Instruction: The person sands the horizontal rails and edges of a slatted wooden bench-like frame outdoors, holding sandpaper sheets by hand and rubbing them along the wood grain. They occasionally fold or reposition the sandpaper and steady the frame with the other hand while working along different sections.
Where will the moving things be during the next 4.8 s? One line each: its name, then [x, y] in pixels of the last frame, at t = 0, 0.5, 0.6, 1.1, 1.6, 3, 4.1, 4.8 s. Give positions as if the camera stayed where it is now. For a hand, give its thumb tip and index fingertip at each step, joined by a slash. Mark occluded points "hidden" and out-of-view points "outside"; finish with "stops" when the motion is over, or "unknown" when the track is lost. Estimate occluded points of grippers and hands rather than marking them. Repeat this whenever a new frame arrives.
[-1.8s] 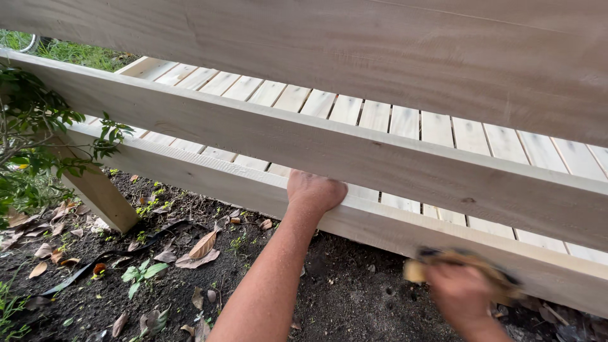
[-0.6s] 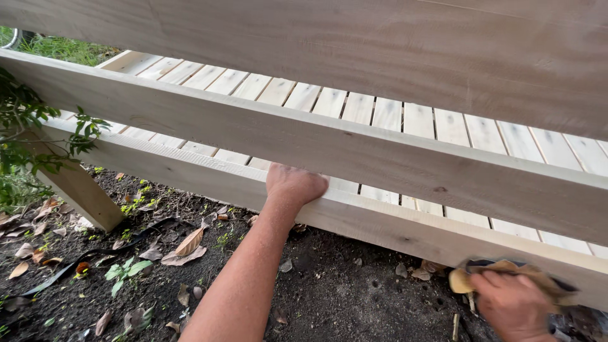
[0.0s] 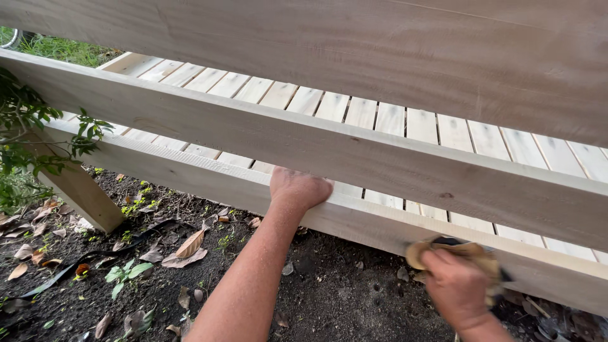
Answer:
black and tan sandpaper sheets: [458, 260] [511, 272] [510, 273] [481, 261] [452, 252] outside [488, 271] [558, 304]
left hand: [328, 173]/[319, 166] [325, 176]/[317, 172] [324, 177]/[318, 172] [321, 174]/[313, 171] [316, 175]/[304, 172] [438, 208]/[423, 201] [428, 204]/[412, 198] [426, 205]/[416, 201]
right hand: [424, 258]/[420, 258] [466, 268]/[460, 267] [470, 268]/[467, 272] [445, 256]/[442, 261] [429, 252]/[422, 259] [578, 298]/[586, 295] [464, 271]/[457, 269] [514, 300]/[502, 289]

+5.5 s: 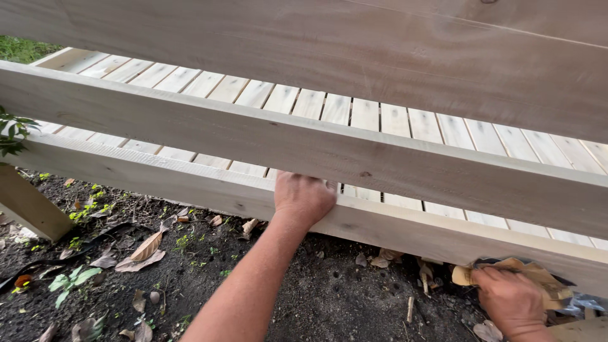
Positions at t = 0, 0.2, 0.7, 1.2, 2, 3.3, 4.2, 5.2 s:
black and tan sandpaper sheets: [513, 277] [417, 259] [416, 253] [373, 243] [362, 229] [528, 267] [556, 302] [553, 298]
left hand: [330, 177]/[323, 183] [332, 176]/[323, 183] [254, 156]/[246, 158] [227, 152]/[223, 154] [226, 156]/[221, 166] [385, 201]/[369, 209] [436, 211]/[419, 211] [437, 214]/[417, 215]
right hand: [478, 278]/[465, 270] [395, 256]/[391, 252] [391, 256]/[383, 251] [346, 245]/[340, 242] [336, 218]/[341, 229] [536, 246]/[553, 249] [568, 290]/[592, 292] [566, 288]/[583, 293]

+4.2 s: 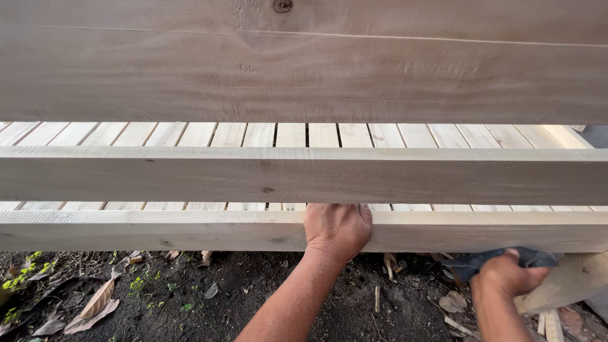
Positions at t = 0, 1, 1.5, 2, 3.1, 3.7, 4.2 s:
black and tan sandpaper sheets: [499, 263] [495, 260] [497, 258] [506, 260] [335, 284] [140, 239] [116, 219]
left hand: [362, 203]/[350, 205] [363, 206]/[349, 210] [364, 206]/[349, 216] [363, 205]/[349, 210] [303, 231]/[327, 238] [139, 260]/[138, 260] [171, 206]/[135, 194]
right hand: [507, 250]/[527, 246] [504, 248]/[520, 249] [500, 246]/[516, 243] [522, 244]/[537, 240] [375, 267]/[367, 240] [304, 235]/[294, 223] [249, 211]/[269, 194]

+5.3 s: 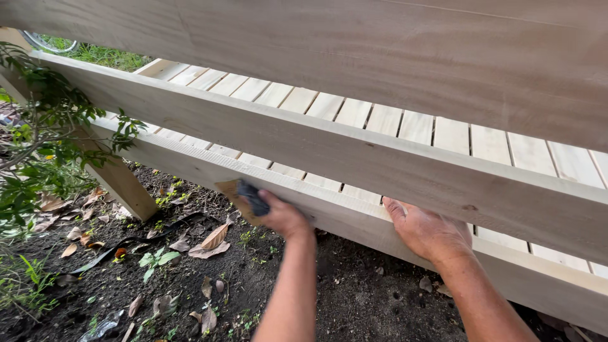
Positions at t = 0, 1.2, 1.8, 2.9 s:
black and tan sandpaper sheets: [245, 199] [289, 220] [369, 260] [372, 252]
left hand: [273, 193]/[253, 195] [300, 211]/[297, 206] [350, 241]/[359, 234] [380, 243]/[393, 241]
right hand: [386, 201]/[393, 195] [390, 202]/[402, 190] [390, 201]/[398, 190] [426, 214]/[426, 206]

